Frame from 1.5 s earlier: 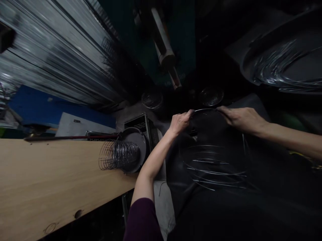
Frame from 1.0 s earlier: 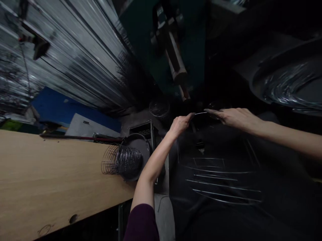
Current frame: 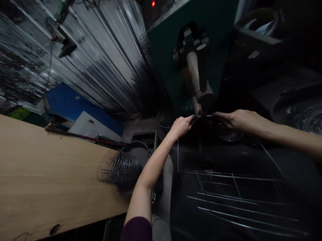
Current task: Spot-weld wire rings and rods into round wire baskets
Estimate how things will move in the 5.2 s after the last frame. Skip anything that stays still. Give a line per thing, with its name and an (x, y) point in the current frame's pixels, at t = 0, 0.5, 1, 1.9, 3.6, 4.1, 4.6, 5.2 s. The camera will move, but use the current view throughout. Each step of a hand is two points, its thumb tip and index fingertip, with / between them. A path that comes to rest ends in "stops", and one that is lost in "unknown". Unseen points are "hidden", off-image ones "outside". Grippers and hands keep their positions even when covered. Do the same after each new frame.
round wire basket: (231, 181) (231, 178) (232, 181) (228, 159) (207, 135) (200, 134) (194, 132) (191, 131)
left hand: (195, 120)/(196, 120) (195, 120)/(194, 121) (198, 120)/(197, 121) (184, 162)/(197, 166) (184, 134)/(185, 134) unknown
right hand: (218, 121)/(213, 115) (215, 118)/(216, 117) (217, 118)/(219, 119) (283, 125)/(270, 125) unknown

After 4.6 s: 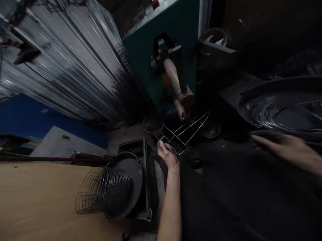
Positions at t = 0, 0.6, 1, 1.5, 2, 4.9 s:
round wire basket: (181, 136) (178, 135) (177, 135) (177, 135) (178, 136) (190, 133)
left hand: (160, 140)/(164, 140) (156, 140)/(160, 139) (157, 139)/(161, 139) (156, 135)/(161, 135) (155, 134)/(159, 133) (169, 139)/(171, 144)
right hand: (240, 136)/(238, 134) (196, 125)/(195, 125) (194, 126)/(194, 125) (192, 123)/(191, 122) (201, 125)/(198, 124) (255, 133)/(253, 133)

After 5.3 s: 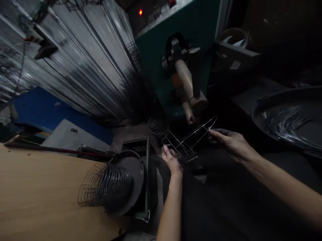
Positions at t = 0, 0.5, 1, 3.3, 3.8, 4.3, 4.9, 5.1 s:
round wire basket: hidden hidden hidden hidden hidden (218, 158) (227, 184) (227, 182)
left hand: (165, 145)/(169, 148) (163, 143)/(168, 147) (161, 139)/(165, 144) unknown
right hand: (208, 132)/(207, 131) (203, 131)/(202, 129) (201, 129)/(201, 127) unknown

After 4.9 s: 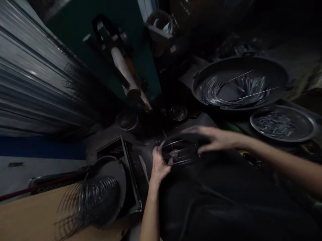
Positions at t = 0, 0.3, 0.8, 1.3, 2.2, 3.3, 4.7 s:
round wire basket: (181, 151) (181, 150) (187, 148) (180, 156) (175, 143) (154, 123) hidden
curved wire rod: hidden hidden hidden (210, 102) (163, 113) (146, 110) hidden
left hand: (171, 154)/(164, 140) (171, 157)/(162, 141) (173, 149)/(165, 133) (202, 139)/(206, 137) (169, 146)/(150, 134) (153, 122)/(131, 111) unknown
right hand: (195, 144)/(183, 129) (222, 100)/(230, 97) (244, 80)/(247, 81) (195, 84)/(196, 98) (158, 115)/(156, 112) (144, 100)/(144, 100) (236, 90)/(234, 88)

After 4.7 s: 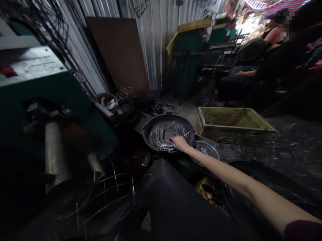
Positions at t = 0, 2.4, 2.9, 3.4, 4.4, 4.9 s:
round wire basket: hidden (99, 210) (103, 207) (156, 227) outside outside
curved wire rod: hidden (91, 196) (100, 183) (128, 162) (120, 203) (125, 206)
right hand: (171, 141)/(170, 139) (88, 180)/(86, 181) (93, 168)/(91, 168) (152, 174)/(145, 164) unknown

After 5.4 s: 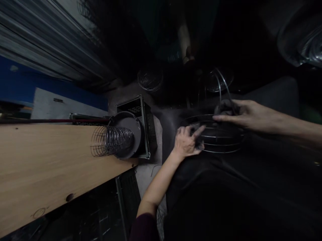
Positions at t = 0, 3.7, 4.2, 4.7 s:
round wire basket: (216, 131) (212, 79) (291, 105) (249, 138)
curved wire rod: (225, 84) (250, 24) (293, 39) (238, 89)
left hand: (206, 144)/(206, 127) (193, 90)/(189, 75) (207, 70)/(201, 80) (199, 99)/(198, 99)
right hand: (210, 115)/(211, 111) (216, 62)/(212, 70) unknown

